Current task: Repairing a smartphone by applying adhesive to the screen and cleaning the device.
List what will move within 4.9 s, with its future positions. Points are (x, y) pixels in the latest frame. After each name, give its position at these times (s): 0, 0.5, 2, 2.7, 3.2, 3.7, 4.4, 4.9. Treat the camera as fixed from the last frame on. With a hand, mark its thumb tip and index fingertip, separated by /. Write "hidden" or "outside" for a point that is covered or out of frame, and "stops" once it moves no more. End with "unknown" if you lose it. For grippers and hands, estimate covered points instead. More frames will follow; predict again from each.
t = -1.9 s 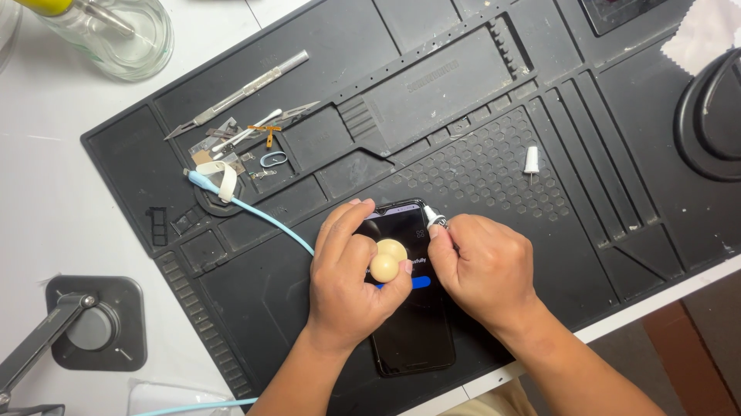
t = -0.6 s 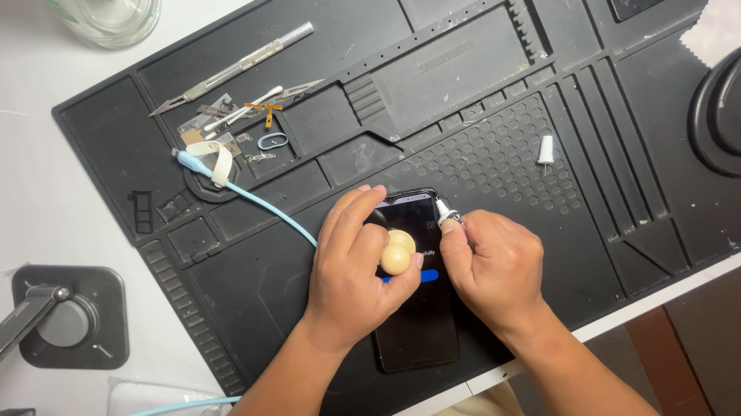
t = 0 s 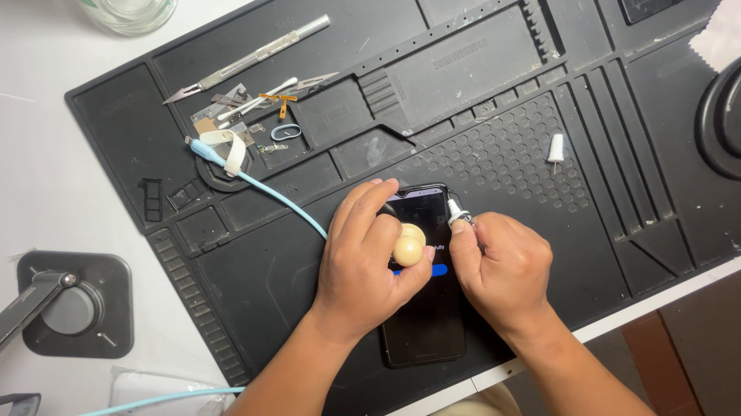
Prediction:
adhesive tube: (461, 217) (461, 215) (461, 228) (466, 244) (462, 242) (466, 249) (468, 264) (469, 274)
right hand: (461, 219)/(477, 246) (462, 217)/(481, 247) (462, 231)/(478, 257) (467, 247)/(484, 275) (463, 245)/(479, 270) (467, 252)/(482, 276) (470, 267)/(483, 292) (470, 278)/(482, 302)

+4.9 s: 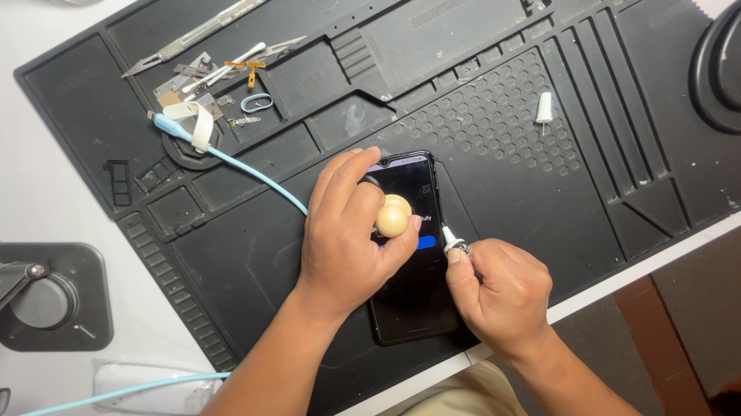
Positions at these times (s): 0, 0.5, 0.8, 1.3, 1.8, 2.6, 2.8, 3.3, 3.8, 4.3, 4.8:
black smartphone: (409, 251) (408, 249) (408, 249) (409, 249) (408, 249) (410, 247) (410, 248) (410, 247) (408, 256) (374, 284) (343, 295)
cream suction cup knob: (393, 217) (392, 216) (392, 216) (390, 216) (389, 215) (388, 214) (388, 215) (389, 214) (384, 220) (332, 266) (291, 305)
adhesive tube: (455, 245) (458, 260) (460, 268) (462, 280) (465, 292) (467, 308) (469, 311) (472, 322) (491, 364) (488, 364) (472, 330)
light blue charging cable with white strap: (266, 180) (266, 180) (266, 180) (266, 180) (266, 180) (266, 180) (266, 180) (266, 180) (256, 174) (242, 219) (194, 271)
left hand: (415, 217)/(379, 209) (414, 217)/(377, 209) (412, 218)/(377, 209) (411, 216)/(377, 206) (410, 216)/(376, 208) (409, 215)/(375, 207) (409, 215)/(376, 207) (409, 215)/(375, 208) (405, 222)/(372, 213) (349, 265)/(314, 265) (309, 295)/(270, 308)
right hand: (456, 249)/(469, 273) (459, 263)/(475, 287) (461, 272)/(476, 295) (463, 283)/(476, 306) (464, 294)/(476, 315) (467, 310)/(483, 334) (469, 313)/(484, 336) (473, 324)/(490, 345) (456, 375)/(482, 357) (453, 375)/(466, 327) (442, 350)/(451, 332)

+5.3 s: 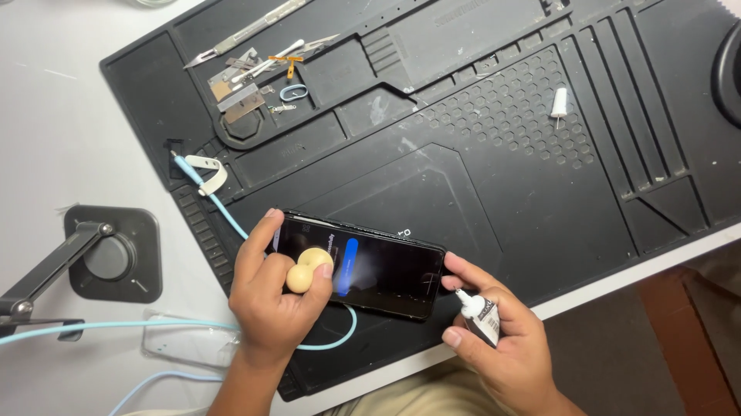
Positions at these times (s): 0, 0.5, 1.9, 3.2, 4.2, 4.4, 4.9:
adhesive tube: (480, 318) (495, 306) (438, 261) (451, 265) (460, 272) stops
left hand: (323, 263)/(295, 276) (322, 254)/(288, 250) (363, 292)/(366, 241) (361, 292)/(370, 242) (346, 282)/(363, 234) (345, 279)/(362, 233) (341, 272)/(358, 230)
right hand: (452, 333)/(465, 326) (470, 328)/(462, 301) (444, 265)/(470, 263) (460, 268)/(490, 268) (463, 274)/(486, 280) (459, 274)/(482, 281) (457, 276)/(482, 283)

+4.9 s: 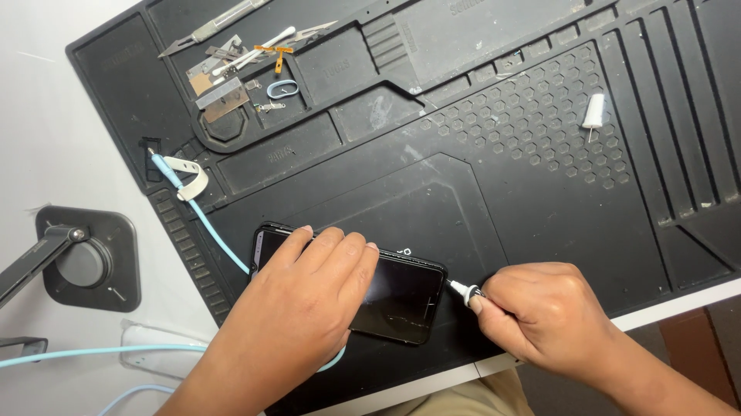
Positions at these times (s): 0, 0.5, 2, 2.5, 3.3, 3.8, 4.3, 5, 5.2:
black smartphone: (351, 285) (350, 285) (349, 285) (350, 285) (349, 283) (350, 283) (356, 281) (360, 258) (360, 258)
adhesive tube: (472, 295) (469, 299) (470, 300) (463, 315) (458, 325) (461, 326) (501, 301) (470, 278) (469, 278)
left hand: (344, 294)/(365, 247) (346, 295)/(369, 244) (340, 295)/(368, 243) (337, 303)/(370, 244) (332, 309)/(367, 249) (333, 313)/(370, 250) (348, 316)/(369, 247) (363, 311)/(364, 224) (363, 312)/(363, 225)
right hand: (475, 300)/(503, 310) (473, 303)/(502, 315) (475, 301)/(504, 321) (468, 318)/(500, 333) (463, 328)/(492, 343) (465, 329)/(495, 345) (502, 302)/(514, 320) (475, 280)/(501, 297) (473, 282)/(504, 301)

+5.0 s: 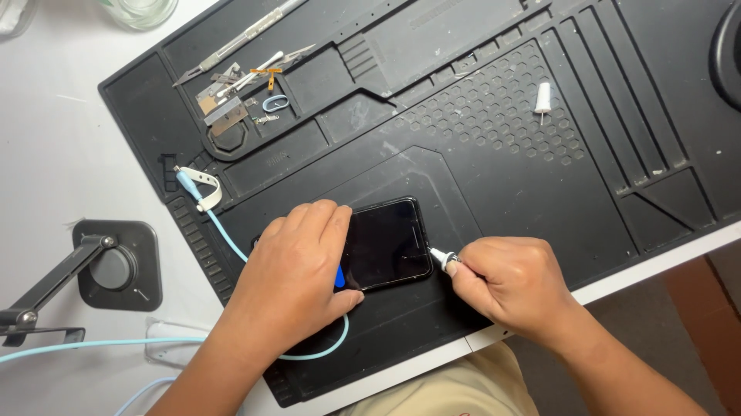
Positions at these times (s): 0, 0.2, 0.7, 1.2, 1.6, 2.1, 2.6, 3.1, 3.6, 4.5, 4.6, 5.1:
adhesive tube: (449, 261) (448, 262) (452, 273) (448, 266) (451, 271) (452, 278) (453, 284) (451, 274) (453, 279) (460, 289) (457, 288) (452, 282)
left hand: (353, 298)/(348, 217) (354, 299)/(347, 218) (354, 296)/(349, 218) (355, 296)/(348, 218) (354, 297)/(348, 217) (353, 296)/(348, 216) (353, 297)/(347, 215) (353, 296)/(347, 217) (351, 295)/(345, 219) (304, 272)/(313, 253) (303, 271)/(312, 252) (303, 268)/(304, 259)
right hand: (453, 263)/(478, 276) (452, 265)/(481, 280) (453, 274)/(486, 292) (453, 269)/(486, 290) (455, 273)/(491, 293) (456, 281)/(489, 299) (456, 286)/(487, 302) (455, 276)/(491, 297) (458, 282)/(492, 301) (461, 291)/(477, 303) (459, 292)/(477, 304) (455, 286)/(473, 302)

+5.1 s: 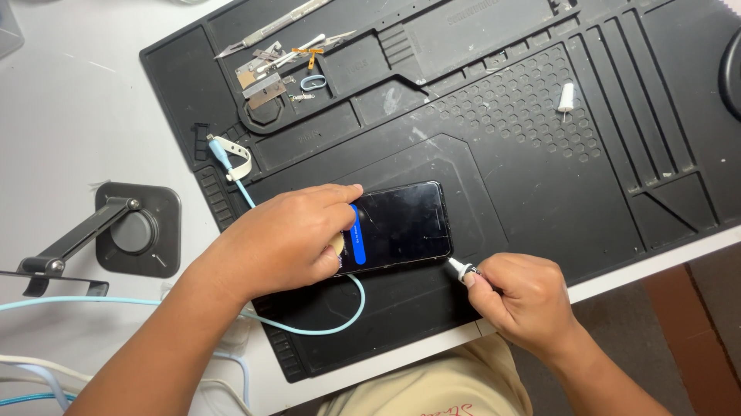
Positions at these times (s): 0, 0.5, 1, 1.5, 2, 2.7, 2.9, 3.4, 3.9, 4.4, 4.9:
black smartphone: (369, 229) (369, 230) (367, 235) (357, 243) (349, 242) (405, 251) (416, 245) (413, 233) (423, 237) stops
cream suction cup knob: (337, 244) (336, 245) (329, 249) (323, 252) (330, 249) (382, 237) (388, 214) (386, 202) (395, 204) stops
adhesive tube: (467, 272) (470, 267) (508, 219) (480, 125) (458, 142) (458, 142) (458, 142) (458, 142) (506, 161) (591, 195) (605, 200)
white cap with pin: (566, 98) (566, 98) (566, 98) (566, 98) (566, 98) (566, 98) (556, 97) (535, 93) (534, 80) (627, 130) (648, 133)
light blue charging cable with white strap: (251, 203) (251, 203) (251, 203) (251, 203) (251, 203) (251, 203) (251, 203) (280, 273) (349, 249) stops
left hand: (329, 243)/(330, 234) (329, 243)/(337, 231) (334, 253)/(354, 222) (321, 256)/(267, 230) (316, 256)/(298, 248) (409, 250)/(383, 223) (404, 239)/(375, 206) (402, 246)/(355, 243) (472, 127)/(442, 128) (590, 209)/(581, 158) (597, 211)/(592, 167)
right hand: (472, 273)/(488, 289) (475, 268)/(492, 288) (507, 223)/(516, 229) (479, 157)/(488, 137) (403, 269)/(347, 189) (475, 200)/(474, 137) (545, 99)/(548, 67) (530, 88)/(517, 64) (543, 66)/(527, 47) (642, 134)/(621, 89) (656, 139)/(636, 99)

